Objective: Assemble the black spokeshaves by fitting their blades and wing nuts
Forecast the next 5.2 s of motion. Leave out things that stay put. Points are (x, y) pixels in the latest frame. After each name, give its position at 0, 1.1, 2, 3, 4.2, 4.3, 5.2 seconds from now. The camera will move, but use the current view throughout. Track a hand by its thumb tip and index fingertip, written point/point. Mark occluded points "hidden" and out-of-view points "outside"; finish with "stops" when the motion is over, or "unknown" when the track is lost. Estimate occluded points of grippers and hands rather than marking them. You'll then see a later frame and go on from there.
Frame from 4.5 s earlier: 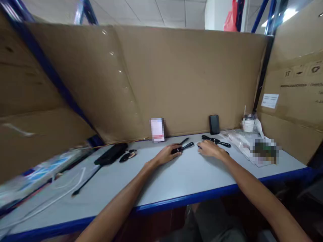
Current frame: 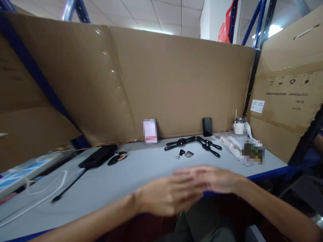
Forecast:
black spokeshave: (178, 145) (173, 148) (177, 149) (182, 151) (180, 142) (183, 142) (204, 142)
left hand: (187, 190)/(200, 184) (176, 149)/(176, 146) (176, 151)/(175, 149) (180, 154)/(178, 151) (178, 148)/(177, 146) (181, 146)/(179, 144) (171, 141)/(169, 142)

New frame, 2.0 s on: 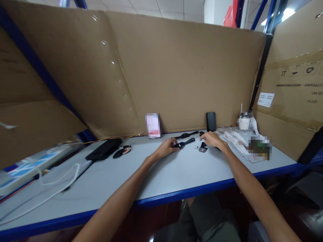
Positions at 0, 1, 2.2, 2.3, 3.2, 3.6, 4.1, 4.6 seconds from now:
black spokeshave: (181, 145) (186, 146) (184, 137) (186, 137) (208, 138) (205, 142) (211, 143) (211, 143)
black spokeshave: (185, 135) (185, 135) (185, 135) (185, 135) (185, 135) (185, 135) (185, 135) (177, 139)
flat steel blade: (203, 150) (203, 150) (203, 150) (203, 150) (203, 150) (203, 150) (179, 155) (194, 149)
small black cap plate: (203, 145) (203, 145) (203, 145) (203, 145) (203, 145) (203, 145) (179, 149) (194, 145)
left hand: (179, 146)/(178, 144) (183, 149)/(182, 146) (181, 143)/(180, 141) (184, 141)/(182, 139) (174, 136)/(173, 137) (179, 143)/(179, 138) (179, 144)/(179, 139) (174, 141)/(172, 139)
right hand: (200, 142)/(201, 139) (209, 132)/(211, 131) (191, 138)/(191, 142) (188, 135)/(188, 143) (201, 138)/(203, 137) (199, 144)/(201, 141) (182, 151)/(179, 146) unknown

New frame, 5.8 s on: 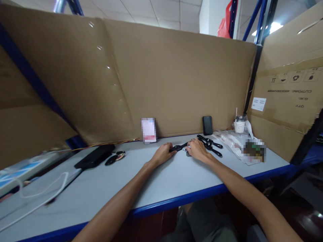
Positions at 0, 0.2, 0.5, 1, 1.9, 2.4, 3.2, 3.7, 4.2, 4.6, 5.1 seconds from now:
black spokeshave: (177, 148) (178, 148) (178, 148) (178, 148) (169, 144) (174, 144) (175, 146) stops
small black cap plate: (191, 149) (191, 149) (191, 149) (191, 149) hidden hidden (192, 147) (194, 142) (192, 148) stops
left hand: (175, 151)/(173, 148) (175, 151)/(173, 148) (175, 151)/(173, 148) (175, 151)/(173, 149) (174, 143)/(174, 143) (175, 142)/(177, 143) (177, 143)/(179, 145) stops
right hand: (186, 147)/(188, 146) (185, 151)/(186, 150) (189, 148)/(191, 145) (206, 140)/(208, 137) (184, 150)/(185, 147) (184, 153)/(185, 152) (191, 150)/(192, 145) (192, 145)/(194, 141) (194, 152)/(193, 147) (197, 151)/(194, 145) (196, 152)/(192, 148)

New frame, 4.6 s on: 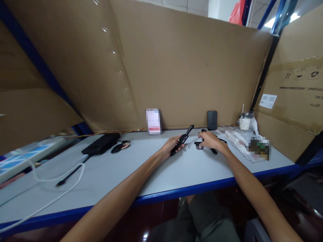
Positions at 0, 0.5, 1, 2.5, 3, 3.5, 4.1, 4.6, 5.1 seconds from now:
flat steel blade: (199, 147) (200, 147) (199, 149) (196, 135) (198, 132) (195, 139) (195, 142) (190, 140) (187, 139)
right hand: (201, 146)/(198, 139) (201, 146)/(197, 142) (199, 153)/(199, 148) (197, 135)/(196, 134) (197, 131)/(198, 129) (192, 134)/(192, 136) (189, 138)/(191, 141) (188, 138)/(188, 141) (196, 135)/(195, 135)

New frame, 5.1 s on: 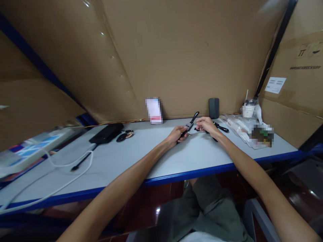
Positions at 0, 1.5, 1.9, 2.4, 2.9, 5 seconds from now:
small black cap plate: (197, 129) (197, 122) (196, 120) (196, 123) (191, 128) (190, 124)
right hand: (197, 123)/(196, 123) (196, 119)/(198, 120) (195, 120)/(197, 120) (193, 120)/(194, 121) (191, 126)/(194, 126) (192, 128)/(192, 127)

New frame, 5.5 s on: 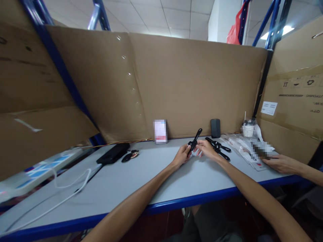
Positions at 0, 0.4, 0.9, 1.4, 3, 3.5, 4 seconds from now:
black spokeshave: (193, 144) (194, 147) (194, 147) (194, 146) (184, 144) (187, 146) hidden
small black cap plate: (193, 144) (193, 146) (193, 147) (193, 146) (183, 144) (186, 145) hidden
left hand: (193, 147)/(194, 147) (194, 149)/(195, 149) (195, 149)/(196, 150) (194, 147)/(195, 147) (186, 144)/(187, 144) (188, 145)/(189, 146) unknown
right hand: (193, 146)/(195, 147) (192, 144)/(193, 147) (192, 145)/(193, 147) (194, 141)/(195, 147) (190, 159)/(189, 158) (193, 157)/(195, 156) (193, 156)/(195, 156)

